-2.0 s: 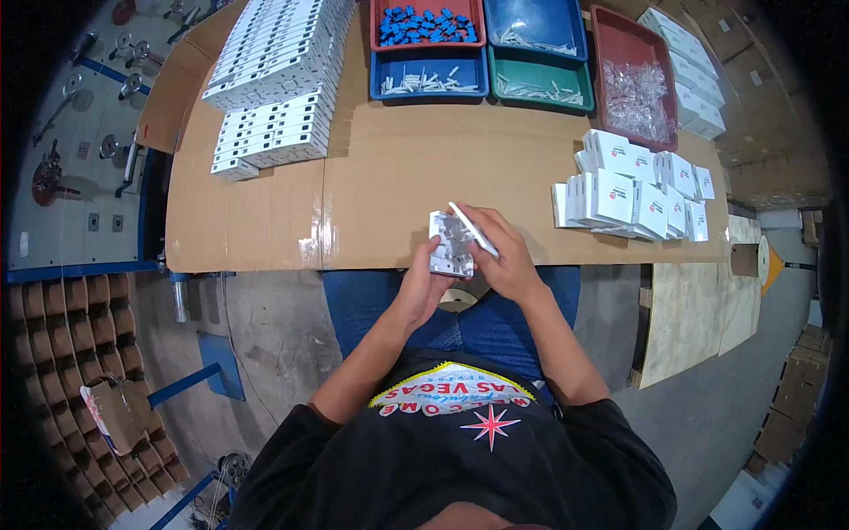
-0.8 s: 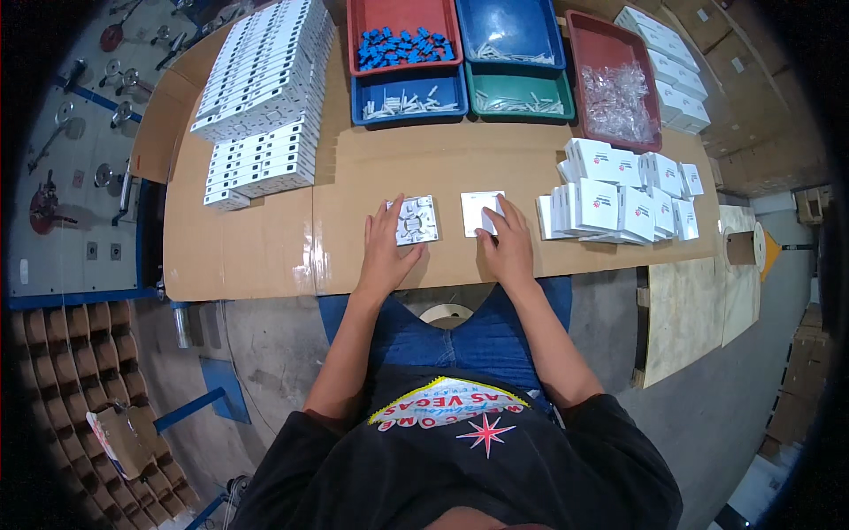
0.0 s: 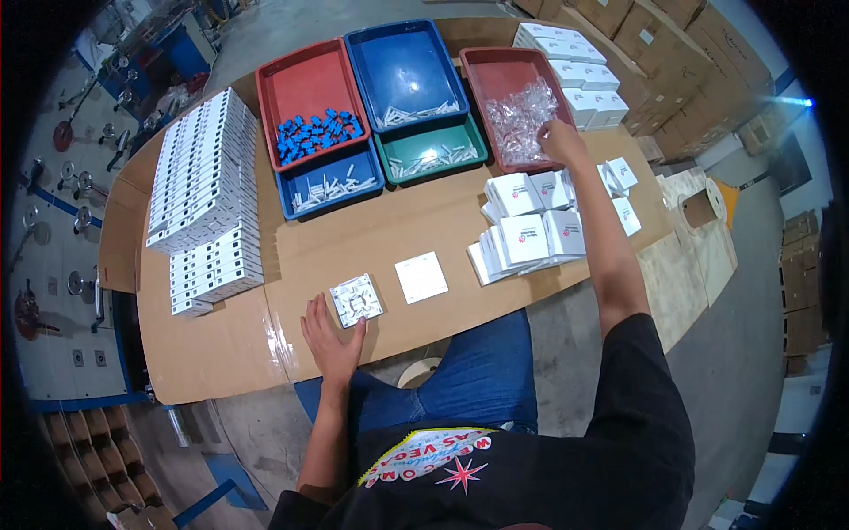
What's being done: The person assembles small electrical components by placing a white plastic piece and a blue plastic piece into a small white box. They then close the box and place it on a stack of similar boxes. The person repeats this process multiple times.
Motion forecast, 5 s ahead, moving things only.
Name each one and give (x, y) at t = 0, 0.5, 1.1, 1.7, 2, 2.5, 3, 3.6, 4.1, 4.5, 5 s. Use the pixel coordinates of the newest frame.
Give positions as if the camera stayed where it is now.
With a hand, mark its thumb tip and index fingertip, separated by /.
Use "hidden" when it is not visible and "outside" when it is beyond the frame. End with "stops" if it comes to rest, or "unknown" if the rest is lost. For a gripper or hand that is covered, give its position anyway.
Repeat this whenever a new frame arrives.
small clear plastic bag: hidden hidden hidden (482, 178) (412, 314) (402, 310) (405, 313) (408, 317) (404, 329) (401, 331) (411, 322)
right hand: (543, 135)/(543, 131) (547, 138)/(551, 134) (539, 141)/(541, 138) (494, 173)/(486, 161) (414, 308)/(414, 303) (412, 312)/(411, 310) (411, 316)/(410, 312) (414, 318)/(412, 314) (414, 336)/(406, 327) (414, 328)/(411, 322) (426, 311)/(424, 306)

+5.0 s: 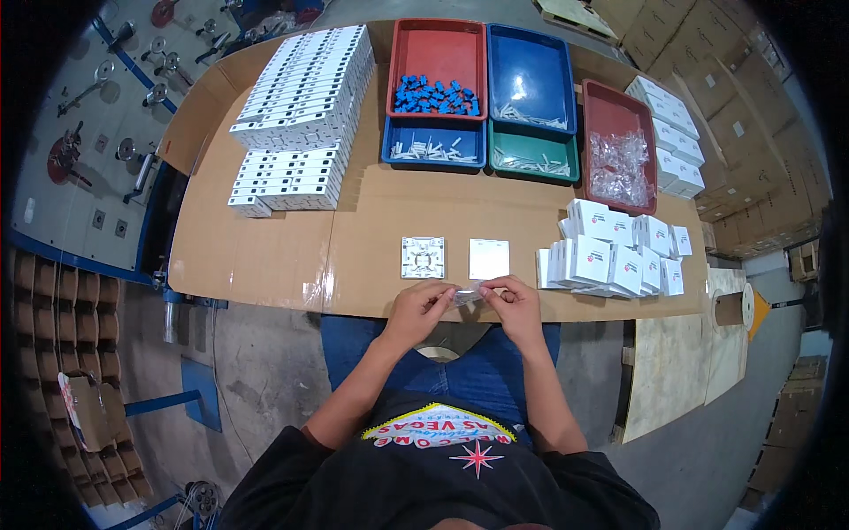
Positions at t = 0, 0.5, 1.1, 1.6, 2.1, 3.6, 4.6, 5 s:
small clear plastic bag: (466, 297) (463, 299) (463, 298) (460, 300) (457, 297) (456, 299) (416, 282) (416, 282)
left hand: (451, 294)/(453, 290) (456, 294)/(448, 288) (453, 296)/(449, 287) (450, 299)/(453, 290) (446, 293)/(448, 271) (458, 306)/(456, 287) (428, 286)/(424, 268) (426, 287)/(420, 265)
right hand: (482, 292)/(482, 287) (473, 294)/(475, 290) (470, 298)/(472, 293) (470, 299)/(472, 297) (472, 298)/(468, 287) (470, 294)/(466, 292) (506, 154)/(504, 147) (507, 152)/(506, 149)

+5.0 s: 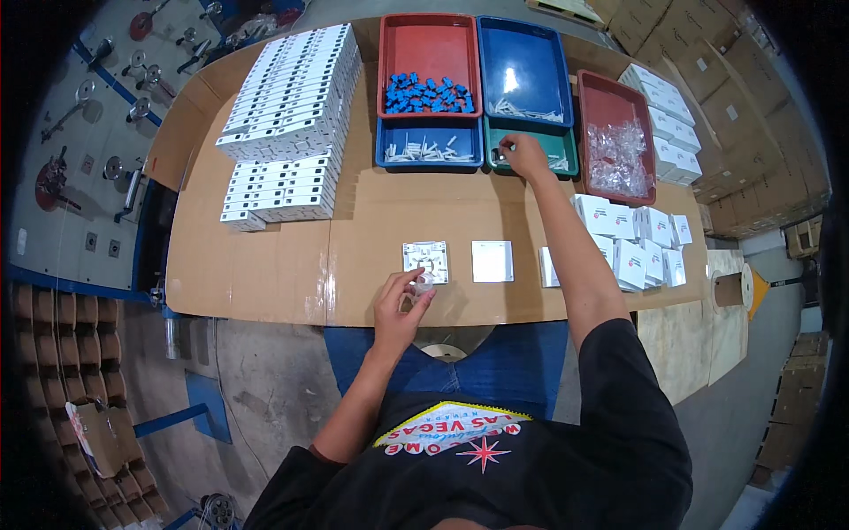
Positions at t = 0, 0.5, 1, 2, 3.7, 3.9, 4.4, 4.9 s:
small clear plastic bag: (419, 289) (415, 280) (439, 283) (429, 293) stops
small white plastic stick: (503, 151) (508, 153) (453, 277) hidden hidden hidden hidden hidden
left hand: (430, 293)/(422, 272) (432, 281)/(419, 258) (449, 292)/(440, 263) (443, 297)/(434, 271) (438, 295)/(432, 272) stops
right hand: (501, 148)/(500, 144) (503, 156)/(499, 148) (456, 281)/(455, 272) (502, 152)/(506, 151) (519, 120)/(526, 113) (516, 119)/(523, 115) (520, 119)/(518, 116) (525, 103)/(525, 102)

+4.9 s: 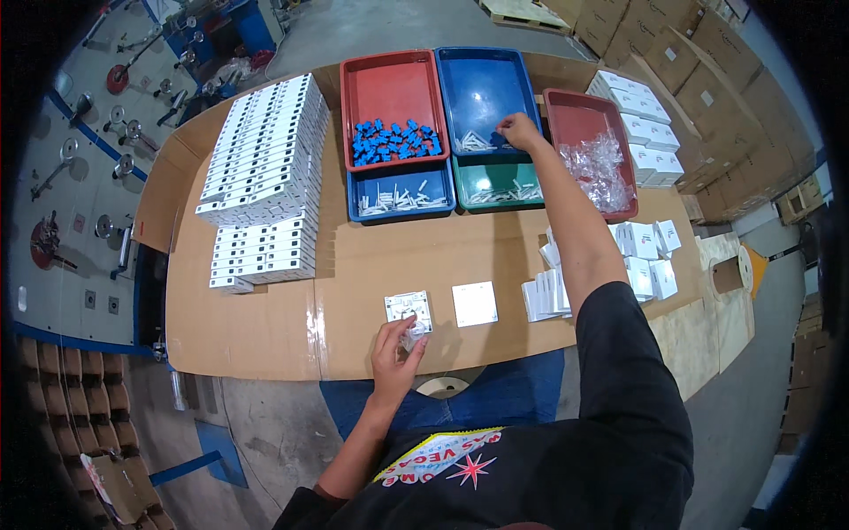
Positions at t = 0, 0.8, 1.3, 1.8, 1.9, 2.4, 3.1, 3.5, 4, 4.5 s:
small clear plastic bag: (411, 338) (433, 321) (414, 327) (410, 340) (405, 343) (403, 332) (414, 334) (415, 336) stops
thin translucent plastic sleeve: (499, 130) (439, 305) hidden hidden hidden hidden hidden hidden hidden hidden
small white plastic plug: hidden hidden hidden hidden hidden (413, 182) (416, 330) hidden hidden hidden
left hand: (421, 340)/(412, 318) (442, 331)/(427, 306) (428, 332)/(414, 310) (419, 345)/(405, 324) (417, 347)/(403, 326) (417, 337)/(401, 316) (429, 338)/(414, 315) (427, 340)/(414, 319) (431, 342)/(421, 321) (428, 338)/(416, 315)
right hand: (495, 130)/(496, 128) (446, 306)/(444, 292) (452, 291)/(448, 285) (417, 189)/(409, 184) (414, 189)/(405, 186) (418, 183)/(415, 180) (425, 327)/(426, 320) (448, 281)/(451, 278) (529, 179)/(526, 177) (518, 182)/(519, 178)

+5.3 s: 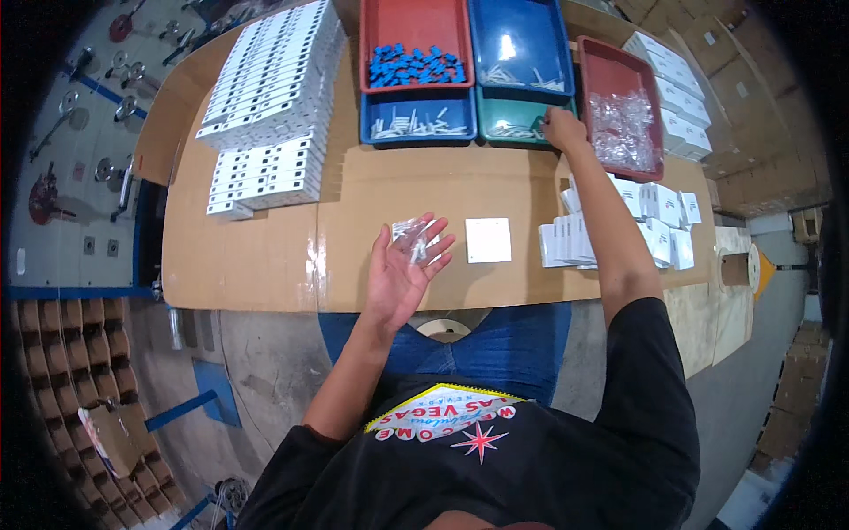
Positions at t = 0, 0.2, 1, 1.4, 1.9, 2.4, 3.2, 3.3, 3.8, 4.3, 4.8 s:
small clear plastic bag: (415, 246) (414, 248) (411, 254) (408, 254) (408, 254) (423, 249) (426, 257) (436, 251) (441, 241) (417, 256) (406, 255)
left hand: (384, 226)/(431, 216) (388, 230)/(427, 219) (388, 237)/(423, 228) (389, 239)/(421, 230) (387, 238)/(418, 229) (403, 236)/(433, 229) (404, 238)/(444, 233) (408, 239)/(448, 235) (444, 260)/(419, 222) (433, 264)/(412, 232) (419, 257)/(401, 236)
right hand: (543, 124)/(548, 119) (543, 129)/(544, 123) (541, 134)/(542, 132) (541, 136)/(540, 132) (541, 130)/(544, 127) (510, 134)/(511, 129) (438, 243)/(440, 235) (444, 237)/(447, 229) (451, 232)/(452, 225) (424, 257)/(426, 249) (445, 191)/(443, 184)

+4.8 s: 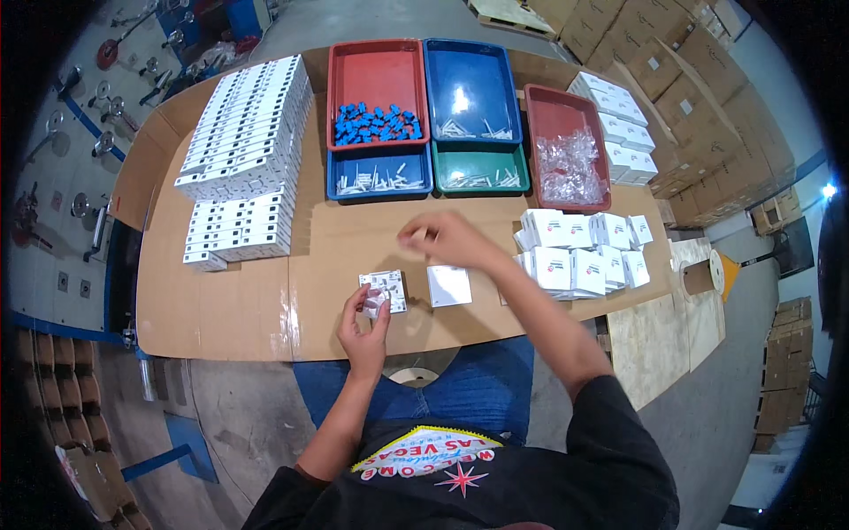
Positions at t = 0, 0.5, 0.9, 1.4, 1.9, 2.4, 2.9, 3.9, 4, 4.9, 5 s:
small clear plastic bag: (374, 303) (370, 314) (371, 319) (386, 300) (404, 310) (406, 324) (437, 340) (430, 356) (429, 356) (425, 347) (427, 346)
thin translucent plastic sleeve: hidden hidden hidden (479, 147) (429, 295) (412, 321) hidden hidden hidden hidden hidden
left hand: (386, 305)/(368, 286) (382, 316)/(367, 295) (383, 318)/(367, 297) (399, 305)/(381, 281) (419, 316)/(401, 289) (418, 332)/(405, 305) (428, 341)/(427, 325) (420, 350)/(421, 341) (419, 351)/(420, 342) (419, 335)/(422, 332) (423, 333)/(425, 331)
right hand: (407, 241)/(405, 235) (493, 127)/(494, 124) (493, 128)/(490, 119) (486, 147)/(486, 141) (439, 296)/(443, 287) (420, 329)/(419, 322) (446, 344)/(447, 338) (441, 351)/(440, 346) (440, 351)/(439, 345) (432, 336)/(434, 335) (436, 335)/(437, 334)

